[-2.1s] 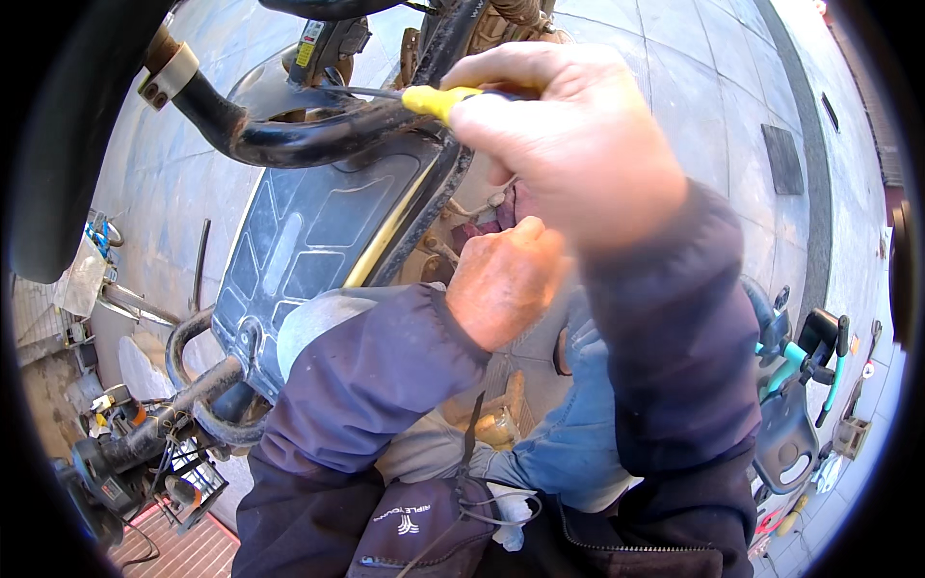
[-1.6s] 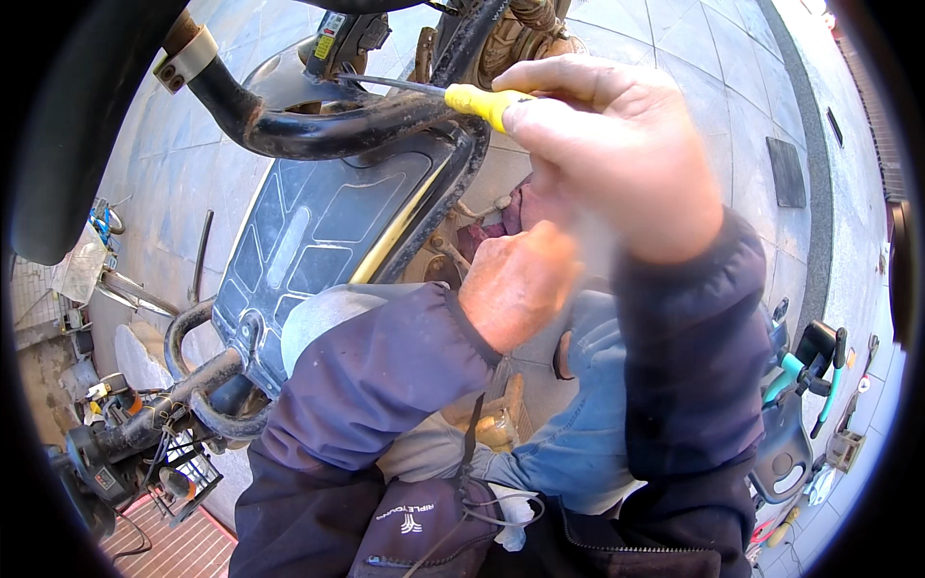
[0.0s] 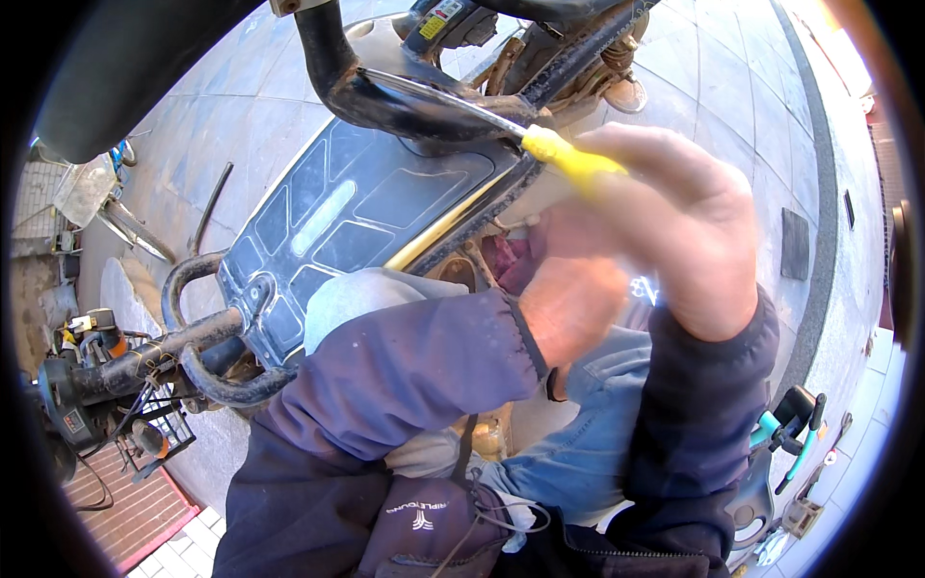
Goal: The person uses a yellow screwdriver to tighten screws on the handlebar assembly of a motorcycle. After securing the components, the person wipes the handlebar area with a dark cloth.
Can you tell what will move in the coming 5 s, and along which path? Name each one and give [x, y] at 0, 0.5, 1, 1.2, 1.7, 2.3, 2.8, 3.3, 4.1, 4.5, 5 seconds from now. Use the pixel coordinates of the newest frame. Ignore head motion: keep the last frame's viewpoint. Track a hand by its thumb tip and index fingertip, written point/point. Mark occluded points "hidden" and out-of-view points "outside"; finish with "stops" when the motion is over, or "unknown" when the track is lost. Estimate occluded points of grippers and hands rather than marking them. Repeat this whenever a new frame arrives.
yellow-handled screwdriver: [543, 142] [600, 170] [736, 267] [751, 301] [619, 349] hidden hidden hidden [580, 385] stops
dark maroon cloth: [515, 251] [515, 251] [515, 251] [515, 251] [515, 251] [515, 251] [574, 234] [699, 195] [632, 222] [584, 194] [486, 80]
left hand: [609, 302]/[607, 291] [607, 300]/[597, 290] [615, 245]/[621, 238] [584, 178]/[588, 161] [584, 217]/[589, 204] [572, 229]/[570, 212] [571, 228]/[570, 211] [570, 204]/[568, 187] [596, 191]/[603, 178] [599, 161]/[609, 181] [619, 269]/[606, 256]
right hand: [607, 186]/[585, 152] [662, 188]/[647, 169] [777, 287]/[765, 264] [766, 318]/[761, 304] [614, 357]/[619, 355] [606, 309]/[620, 304] [583, 249]/[585, 247] [697, 225]/[694, 230] [665, 213]/[656, 171] [605, 210]/[614, 159] [551, 75]/[549, 64]

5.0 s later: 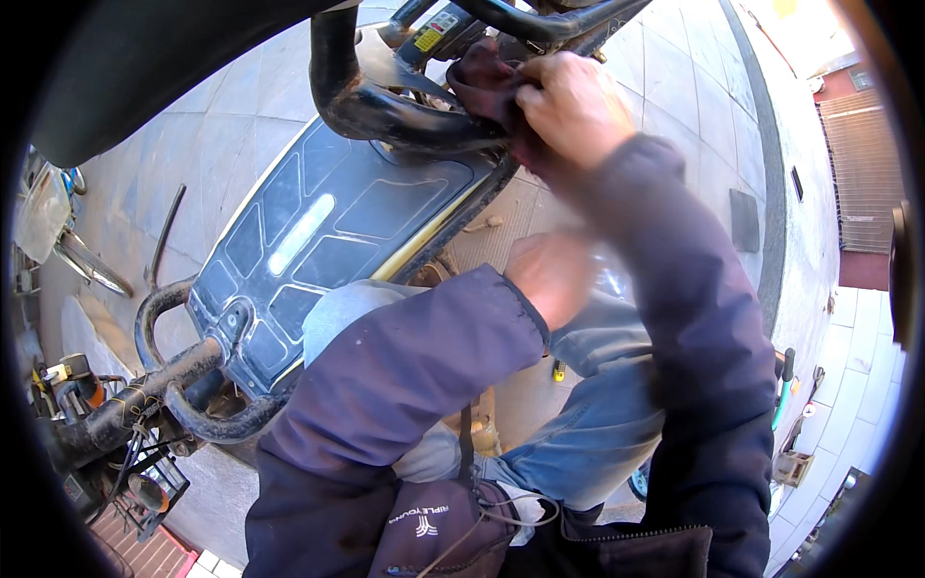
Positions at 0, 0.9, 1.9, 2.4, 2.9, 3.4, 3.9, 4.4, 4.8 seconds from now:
dark maroon cloth: [499, 98] [495, 165] [479, 143] [460, 185] [507, 137] [489, 176] [464, 165] [474, 136] [466, 135]
left hand: [594, 259]/[579, 248] [587, 285]/[591, 267] [587, 294]/[594, 279] [608, 301]/[620, 271] [583, 308]/[583, 306] [589, 310]/[607, 291] [591, 297]/[605, 281] [597, 313]/[613, 286] [602, 307]/[618, 284]
right hand: [529, 88]/[524, 77] [435, 79]/[444, 88] [491, 60]/[495, 52] [423, 69]/[427, 62] [528, 57]/[534, 50] [444, 66]/[449, 55] [446, 46]/[460, 47] [485, 21]/[496, 20] [476, 41]/[487, 37]

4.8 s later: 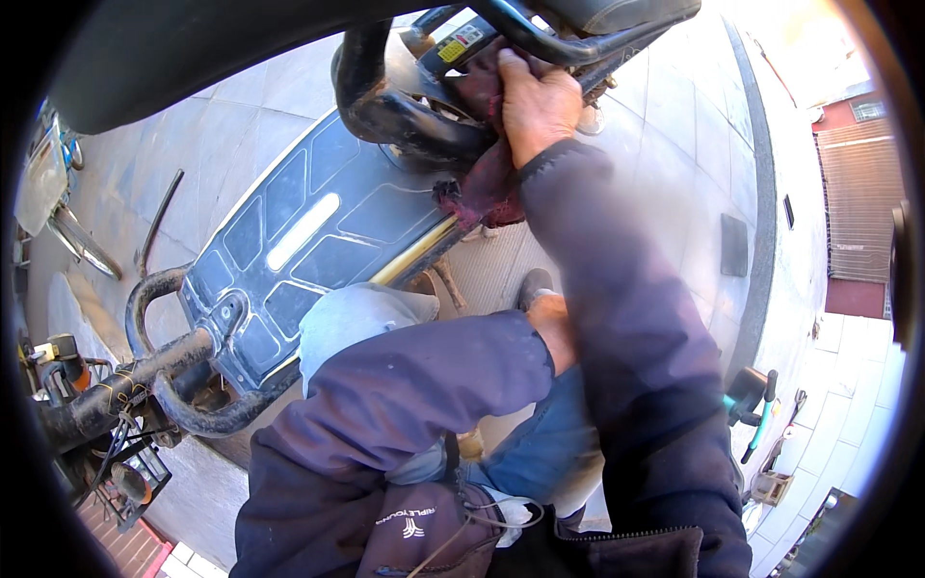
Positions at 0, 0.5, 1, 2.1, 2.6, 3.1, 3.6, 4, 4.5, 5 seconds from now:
dark maroon cloth: [488, 147] [478, 150] [506, 183] [469, 173] [414, 86] [483, 119] [440, 183] [454, 175] [463, 195] [552, 200]
left hand: [600, 324]/[617, 304] [596, 323]/[614, 308] [592, 312]/[609, 305] [589, 330]/[602, 323] [597, 335]/[611, 314] [598, 344]/[613, 323] [599, 345]/[614, 320] [586, 335]/[598, 321] [586, 338]/[593, 336] [566, 343]/[566, 342]
right hand: [505, 56]/[515, 53] [488, 73]/[502, 55] [436, 82]/[447, 100] [399, 72]/[392, 56] [412, 118]/[401, 85] [388, 163]/[369, 136] [426, 116]/[417, 86] [402, 54]/[384, 49] [434, 102]/[434, 91] [562, 123]/[565, 98]

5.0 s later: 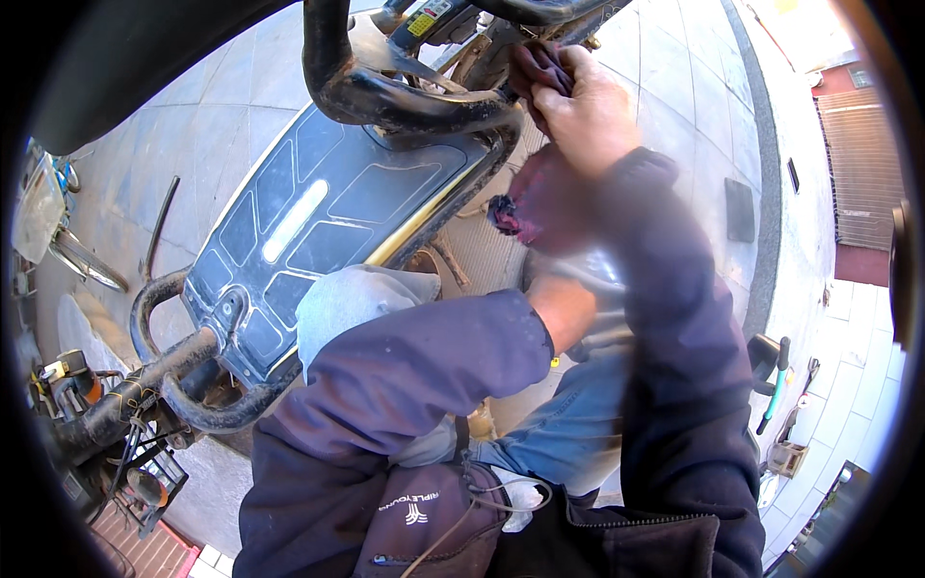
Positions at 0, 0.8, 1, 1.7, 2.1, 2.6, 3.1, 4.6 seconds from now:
dark maroon cloth: [541, 166] [478, 146] [479, 149] [486, 146] [475, 148] [486, 137] [510, 134] [490, 183]
right hand: [543, 86]/[544, 61] [424, 37]/[436, 58] [420, 45]/[427, 59] [435, 56]/[441, 57] [415, 57]/[424, 62] [479, 40]/[498, 38] [508, 53]/[532, 40] [480, 114]/[473, 87]

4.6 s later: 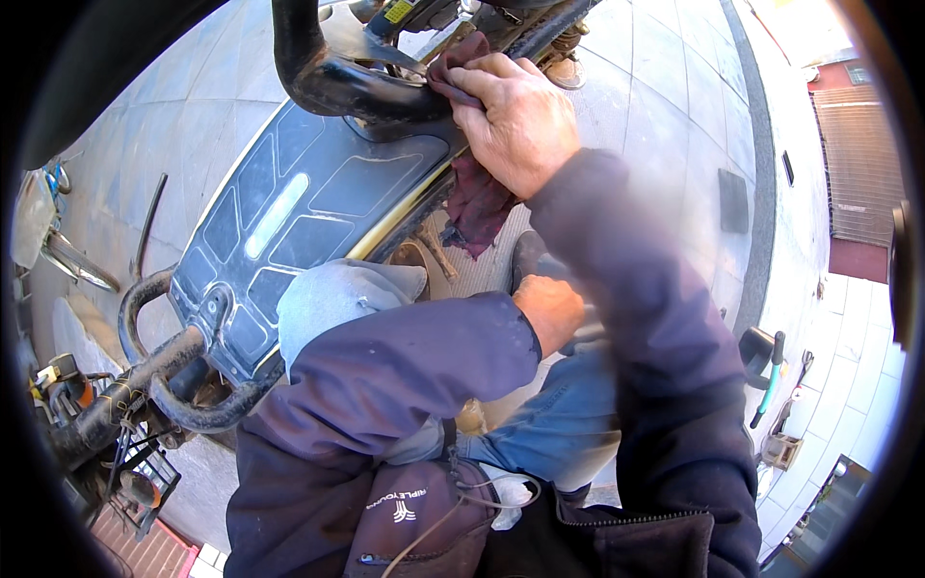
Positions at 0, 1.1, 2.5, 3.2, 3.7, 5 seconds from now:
dark maroon cloth: [471, 173] [453, 138] [420, 152] [432, 162] [531, 134] [479, 82]
left hand: [559, 317]/[560, 314] [552, 314]/[550, 312] [562, 318]/[578, 302] [561, 311]/[578, 289] [578, 193]/[531, 170] [575, 235]/[566, 226]
right hand: [460, 102]/[454, 74] [398, 35]/[409, 44] [392, 96]/[391, 65] [412, 88]/[410, 69] [570, 95]/[565, 87] [497, 47]/[491, 32]

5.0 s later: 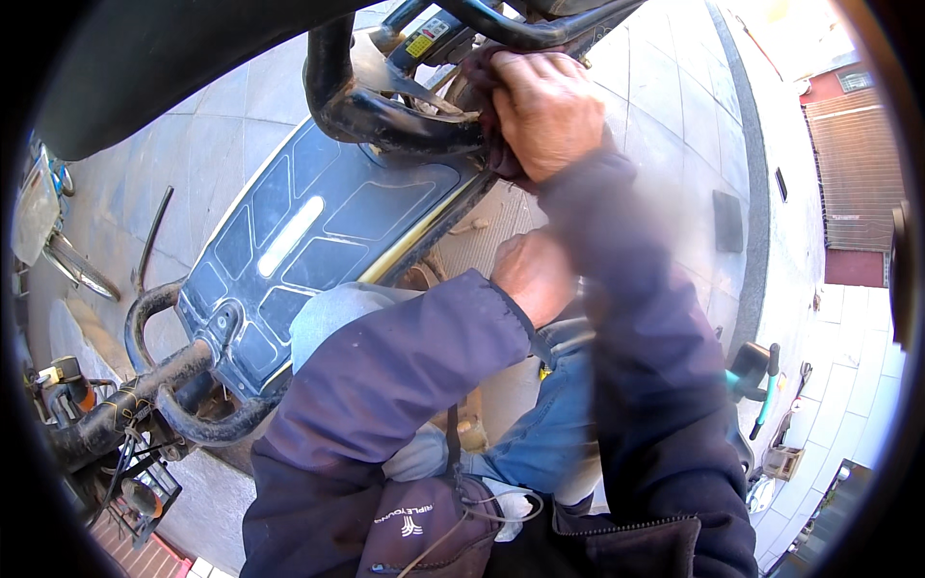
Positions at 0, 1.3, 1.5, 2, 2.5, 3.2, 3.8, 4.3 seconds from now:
dark maroon cloth: [491, 116] [484, 157] [483, 159] [482, 160] [490, 151] [503, 142] [485, 119] [477, 112]
left hand: [577, 259]/[569, 251] [578, 285]/[572, 257] [581, 279]/[577, 251] [583, 285]/[580, 274] [574, 301]/[580, 283] [548, 199]/[524, 175] [560, 263]/[559, 250] [573, 285]/[577, 268]
right hand: [508, 83]/[503, 68] [472, 48]/[493, 51] [469, 53]/[491, 55] [480, 54]/[501, 58] [483, 67]/[498, 61] [536, 114]/[538, 114] [501, 61]/[515, 46] [481, 66]/[491, 55]

